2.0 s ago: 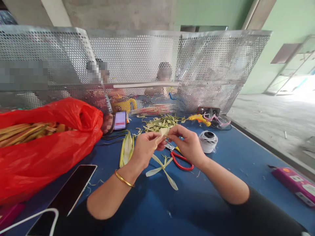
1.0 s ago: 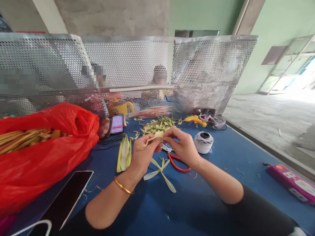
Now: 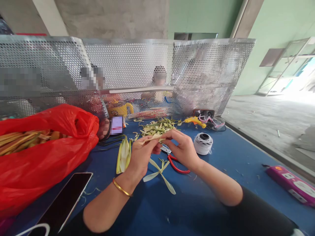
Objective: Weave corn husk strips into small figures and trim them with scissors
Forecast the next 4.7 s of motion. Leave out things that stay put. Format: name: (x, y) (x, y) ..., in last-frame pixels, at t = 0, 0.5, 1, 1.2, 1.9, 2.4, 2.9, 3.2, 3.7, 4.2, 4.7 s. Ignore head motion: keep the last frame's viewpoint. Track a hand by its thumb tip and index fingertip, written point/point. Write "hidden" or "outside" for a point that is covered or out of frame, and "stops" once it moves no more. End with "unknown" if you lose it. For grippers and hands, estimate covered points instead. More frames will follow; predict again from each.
left hand: (161, 138)/(160, 140) (163, 139)/(160, 139) (163, 139)/(162, 141) (161, 138)/(160, 141) (162, 139)/(161, 140) (159, 137)/(158, 140) (162, 138)/(160, 140) (162, 138)/(159, 139) (154, 135)/(151, 137) (162, 141)/(161, 142) (156, 138)/(153, 139)
right hand: (164, 139)/(162, 142) (165, 139)/(163, 142) (166, 139)/(168, 138) (164, 139)/(164, 141) (165, 138)/(165, 139) (162, 138)/(162, 138) (160, 142)/(163, 144) (162, 140)/(164, 146) (180, 160)/(173, 152) (157, 142)/(162, 143) (174, 150)/(173, 148)

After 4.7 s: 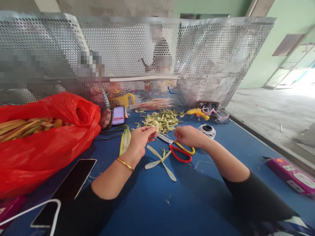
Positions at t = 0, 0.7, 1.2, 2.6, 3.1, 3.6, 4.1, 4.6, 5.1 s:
small pale corn husk strip: (156, 126) (146, 118) (143, 117) (151, 123) (162, 127) (166, 153) (161, 164) (157, 158) (154, 152)
red and yellow scissors: (176, 147) (176, 130) (169, 131) (172, 132) (175, 151) (175, 151) (175, 151) (175, 151) (176, 143)
left hand: (159, 127)/(156, 129) (147, 119)/(145, 120) (146, 119)/(143, 120) (151, 122)/(149, 123) (165, 127)/(161, 128) (169, 156)/(167, 153) (164, 163)/(160, 164) (160, 159)/(157, 157) (157, 155)/(155, 154)
right hand: (176, 140)/(175, 139) (177, 135)/(171, 128) (166, 141)/(165, 128) (168, 135)/(169, 131) (164, 132)/(162, 129) (167, 158)/(170, 158) (160, 170)/(163, 166) (161, 156)/(162, 158) (184, 148)/(180, 138)

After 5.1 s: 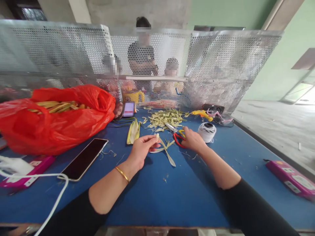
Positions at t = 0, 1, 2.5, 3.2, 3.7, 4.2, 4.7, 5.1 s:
small pale corn husk strip: (157, 136) (149, 129) (151, 131) (154, 135) (159, 140) hidden hidden hidden
red and yellow scissors: (177, 134) (169, 141) (168, 143) (177, 139) (170, 147) (211, 121) (208, 125) (206, 136)
left hand: (160, 138)/(158, 138) (153, 131)/(151, 132) (154, 132)/(152, 133) (156, 134)/(154, 135) (162, 139)/(159, 140) (173, 133)/(170, 134) (178, 135)/(179, 135) (177, 134)/(174, 135)
right hand: (184, 141)/(182, 133) (167, 148)/(166, 139) (165, 151)/(164, 147) (178, 140)/(179, 137) (170, 147)/(170, 143) (198, 121)/(202, 118) (194, 123)/(199, 123) (186, 133)/(189, 131)

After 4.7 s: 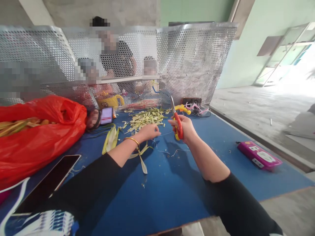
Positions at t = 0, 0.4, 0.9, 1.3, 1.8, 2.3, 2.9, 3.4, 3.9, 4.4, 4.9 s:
red and yellow scissors: (176, 120) (174, 132) (180, 121) (181, 117) (198, 127) (185, 146) (183, 144) (196, 152) (185, 154) (177, 156) (178, 156)
left hand: (157, 134)/(157, 134) (156, 133)/(152, 135) (152, 131)/(145, 132) (151, 132)/(144, 135) (143, 134)/(136, 136) (151, 135)/(147, 137) (158, 135)/(155, 135) (155, 128)/(144, 129) (156, 133)/(144, 134) (152, 136)/(143, 138) (149, 142)/(142, 145)
right hand: (166, 120)/(172, 119) (159, 131)/(164, 129) (172, 123)/(179, 120) (178, 120)/(184, 118) (188, 124)/(188, 128) (176, 133)/(180, 149) (182, 129)/(179, 145) (186, 138)/(188, 155) unknown

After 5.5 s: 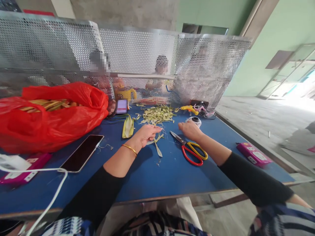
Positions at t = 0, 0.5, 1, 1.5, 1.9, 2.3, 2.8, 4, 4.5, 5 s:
white thread spool: (194, 123) (194, 123) (194, 123) (190, 131) (192, 123) stops
left hand: (163, 130)/(159, 131) (164, 129)/(158, 130) (164, 129)/(158, 130) (165, 131)/(158, 132) (164, 130)/(158, 132) (166, 129)/(160, 133) (168, 132)/(161, 135) (162, 126)/(169, 125) (166, 124)/(168, 127) (167, 124)/(167, 127)
right hand: (181, 128)/(180, 130) (203, 148)/(204, 154) (229, 124)/(226, 125) (186, 132)/(193, 129) (188, 122)/(197, 123) (160, 135)/(156, 130) (173, 124)/(173, 130) (161, 133)/(161, 135) (162, 130)/(164, 133) (165, 128)/(166, 131)

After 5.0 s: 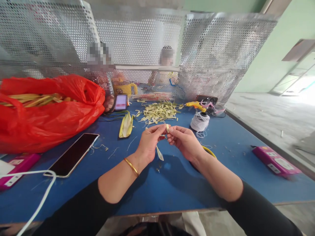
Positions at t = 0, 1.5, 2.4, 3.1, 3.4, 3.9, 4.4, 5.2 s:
small pale corn husk strip: (167, 128) (162, 137) (169, 127) (167, 127) (167, 128) (168, 127) (170, 125) (179, 119)
corn husk dragonfly figure: (158, 150) (159, 141) (163, 133) (160, 134) (160, 134) (161, 135) (162, 134) (163, 131)
left hand: (170, 124)/(170, 128) (159, 141)/(155, 143) (167, 131)/(166, 134) (163, 132)/(162, 139) (163, 132)/(161, 138) (165, 132)/(163, 138) (166, 133)/(166, 137) (164, 127)/(167, 131)
right hand: (168, 129)/(169, 133) (163, 139)/(165, 142) (170, 128)/(169, 131) (167, 128)/(168, 132) (167, 128)/(168, 132) (168, 128)/(169, 131) (169, 127)/(170, 130) (180, 120)/(179, 123)

